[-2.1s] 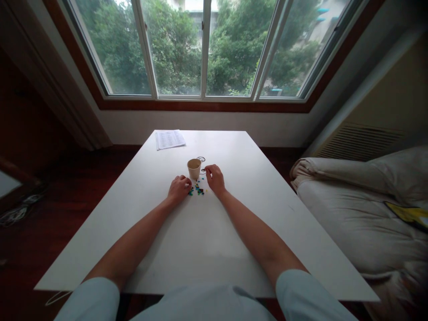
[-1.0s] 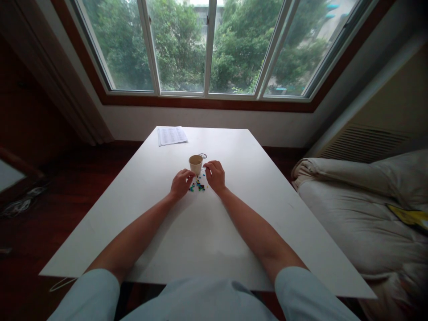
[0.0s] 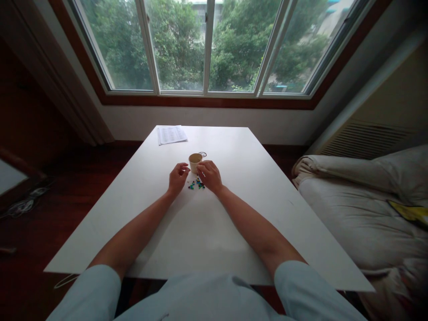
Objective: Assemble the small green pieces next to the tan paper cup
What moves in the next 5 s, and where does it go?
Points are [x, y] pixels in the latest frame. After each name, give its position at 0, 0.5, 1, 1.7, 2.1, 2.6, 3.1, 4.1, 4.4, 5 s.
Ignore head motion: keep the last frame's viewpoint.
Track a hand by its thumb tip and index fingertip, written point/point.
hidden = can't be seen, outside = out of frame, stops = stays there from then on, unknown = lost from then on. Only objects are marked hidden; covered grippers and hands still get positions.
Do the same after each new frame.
right hand: [198, 170]/[195, 170] [195, 173]/[191, 173] [194, 173]/[193, 176] [195, 173]/[194, 174] [196, 173]/[194, 174] [193, 175]/[190, 175] stops

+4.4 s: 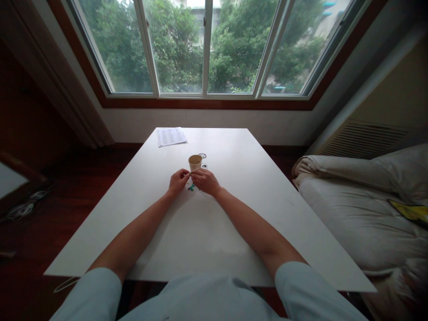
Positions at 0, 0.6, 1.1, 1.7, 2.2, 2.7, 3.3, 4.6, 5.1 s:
right hand: [192, 178]/[189, 179] [192, 179]/[187, 177] [195, 174]/[191, 173] [204, 167]/[201, 162] [197, 184]/[196, 182] [193, 187]/[191, 185] stops

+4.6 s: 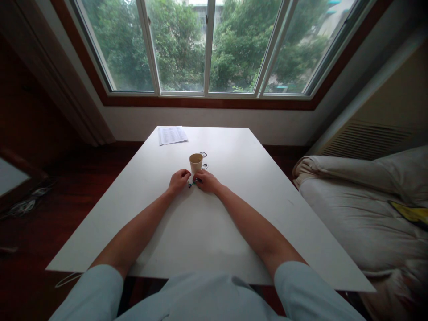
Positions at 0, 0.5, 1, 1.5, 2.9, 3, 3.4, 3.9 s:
right hand: [197, 182]/[193, 182] [195, 184]/[191, 183] [193, 186]/[189, 184] [193, 185]/[190, 185] [194, 184]/[192, 184] [194, 183]/[192, 184] [196, 177]/[195, 177] [198, 173]/[198, 175]

